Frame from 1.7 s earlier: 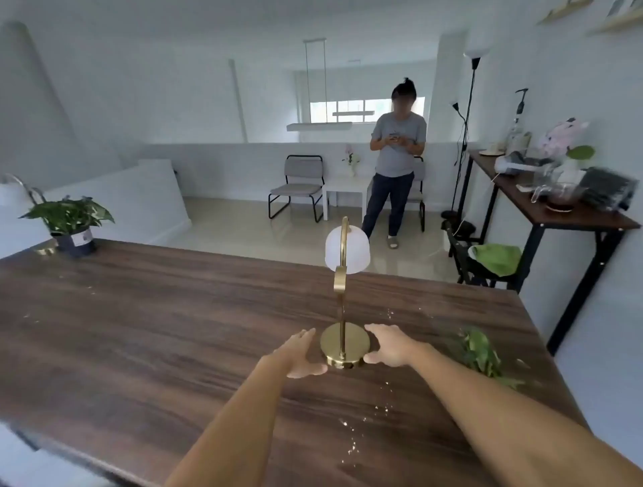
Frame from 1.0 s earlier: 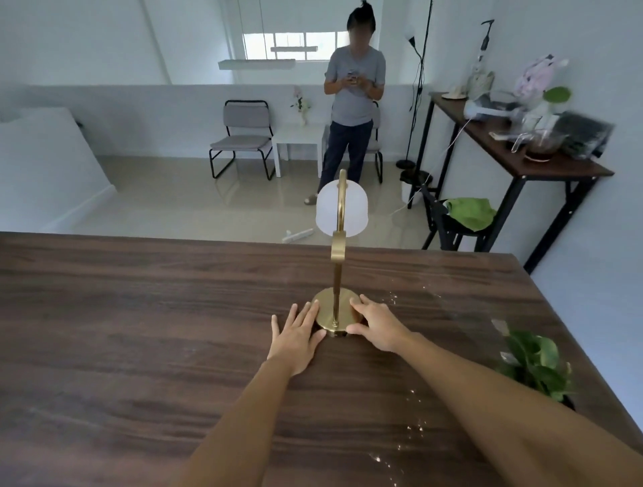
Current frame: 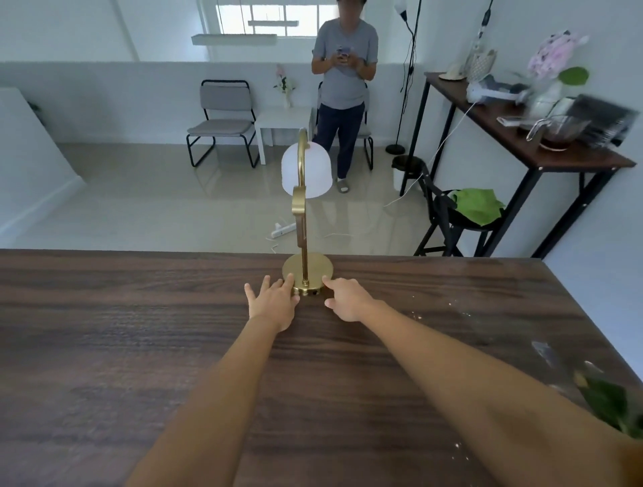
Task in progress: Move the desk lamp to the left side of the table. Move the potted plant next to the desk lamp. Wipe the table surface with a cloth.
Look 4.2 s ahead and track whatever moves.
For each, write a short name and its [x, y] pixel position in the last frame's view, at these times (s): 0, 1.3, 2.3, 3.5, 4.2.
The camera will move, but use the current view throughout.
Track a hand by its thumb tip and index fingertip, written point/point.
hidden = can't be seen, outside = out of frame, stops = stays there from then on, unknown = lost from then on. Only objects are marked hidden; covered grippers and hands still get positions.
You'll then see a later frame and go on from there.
small green plant in black pot: [610, 407] [478, 348] [358, 251] stops
left hand: [295, 292]/[290, 272] [478, 379]/[457, 351] [358, 321]/[334, 300] outside outside
right hand: [328, 299]/[325, 276] [502, 384]/[504, 353] [432, 321]/[432, 299] outside outside

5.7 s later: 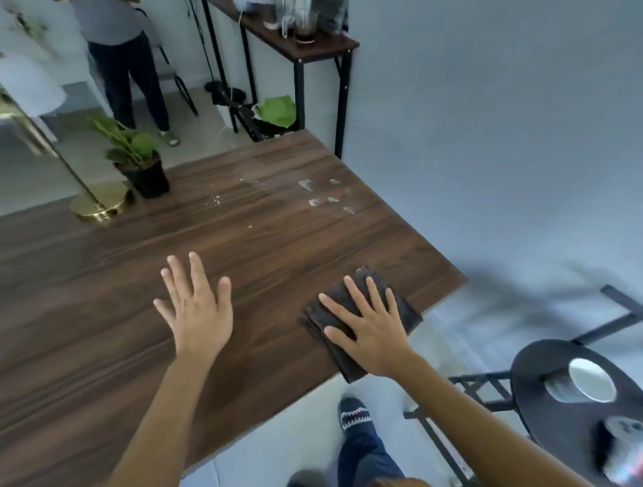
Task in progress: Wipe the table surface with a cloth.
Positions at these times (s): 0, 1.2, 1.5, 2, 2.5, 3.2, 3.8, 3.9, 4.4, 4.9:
dark grey cloth: [362, 321] [364, 190] [280, 180] [296, 157] [327, 163] [206, 166] [231, 174] [210, 198] [218, 165] [233, 168]
left hand: [223, 280]/[191, 256] [214, 246]/[175, 245] [209, 248]/[174, 245] [209, 247]/[174, 243] [215, 230]/[182, 236] [215, 218]/[189, 245] [207, 243]/[174, 239] [206, 244]/[173, 239] [165, 260]/[139, 269] [172, 277]/[142, 276]
right hand: [328, 326]/[324, 294] [340, 198]/[342, 177] [252, 190]/[249, 176] [270, 160]/[275, 147] [307, 170]/[318, 152] [184, 168]/[178, 159] [207, 181]/[202, 168] [186, 213]/[174, 201] [194, 169]/[192, 158] [214, 174]/[213, 162]

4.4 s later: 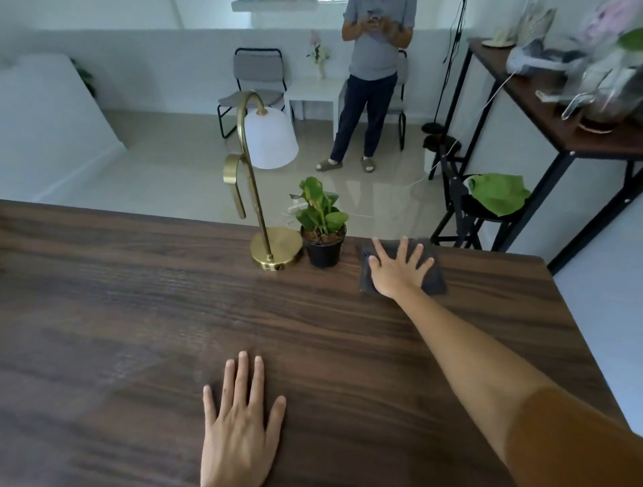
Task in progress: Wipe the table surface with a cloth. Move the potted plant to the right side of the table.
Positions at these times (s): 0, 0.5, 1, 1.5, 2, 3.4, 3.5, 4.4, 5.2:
dark grey cloth: [402, 267] [420, 288] [319, 335] [400, 323] [393, 368] outside outside outside hidden
left hand: [281, 394]/[260, 360] [280, 400]/[259, 365] [274, 394]/[251, 356] [145, 425]/[128, 388] [139, 424]/[124, 387] outside/[117, 462] outside outside [304, 247]/[297, 232]
right hand: [373, 255]/[378, 238] [392, 275]/[398, 256] [290, 336]/[287, 307] [364, 299]/[384, 281] [359, 339]/[384, 315] outside/[478, 446] [418, 447]/[448, 412] outside [333, 241]/[343, 235]

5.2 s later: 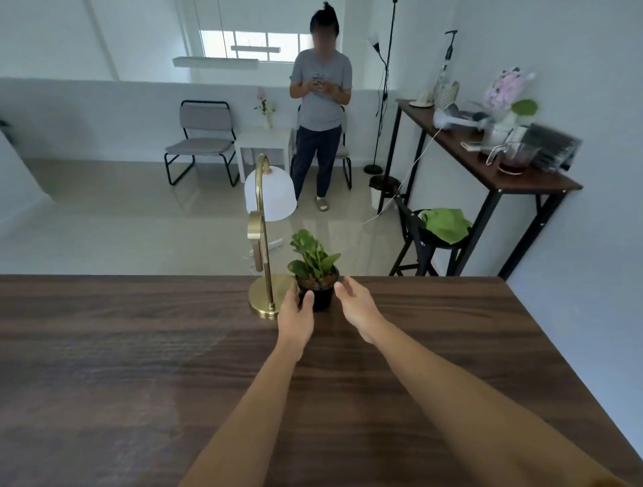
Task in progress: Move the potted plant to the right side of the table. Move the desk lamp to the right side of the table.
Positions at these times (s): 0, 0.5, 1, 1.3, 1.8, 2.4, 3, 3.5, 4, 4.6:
brass desk lamp with white shade: [262, 237] [262, 237] [262, 237] [262, 237] [260, 235] [268, 237] [280, 245] [376, 248] [461, 241] [471, 237]
small green plant in black pot: [316, 273] [414, 255] [507, 266] [506, 272] stops
left hand: [310, 292]/[298, 278] [409, 271]/[398, 254] [502, 280]/[490, 264] [462, 284]/[446, 276] [273, 312]/[258, 306] [297, 313]/[258, 291] [315, 329]/[284, 312] [363, 319]/[350, 291] [447, 309]/[431, 284] [451, 305]/[440, 278]
right hand: [337, 283]/[341, 276] [429, 269]/[424, 257] [528, 279]/[520, 270] [530, 277]/[552, 268] [334, 277]/[331, 279] [294, 293]/[293, 280] [311, 301]/[309, 285] [384, 317]/[389, 297] [470, 308]/[473, 291] [475, 305]/[479, 286]

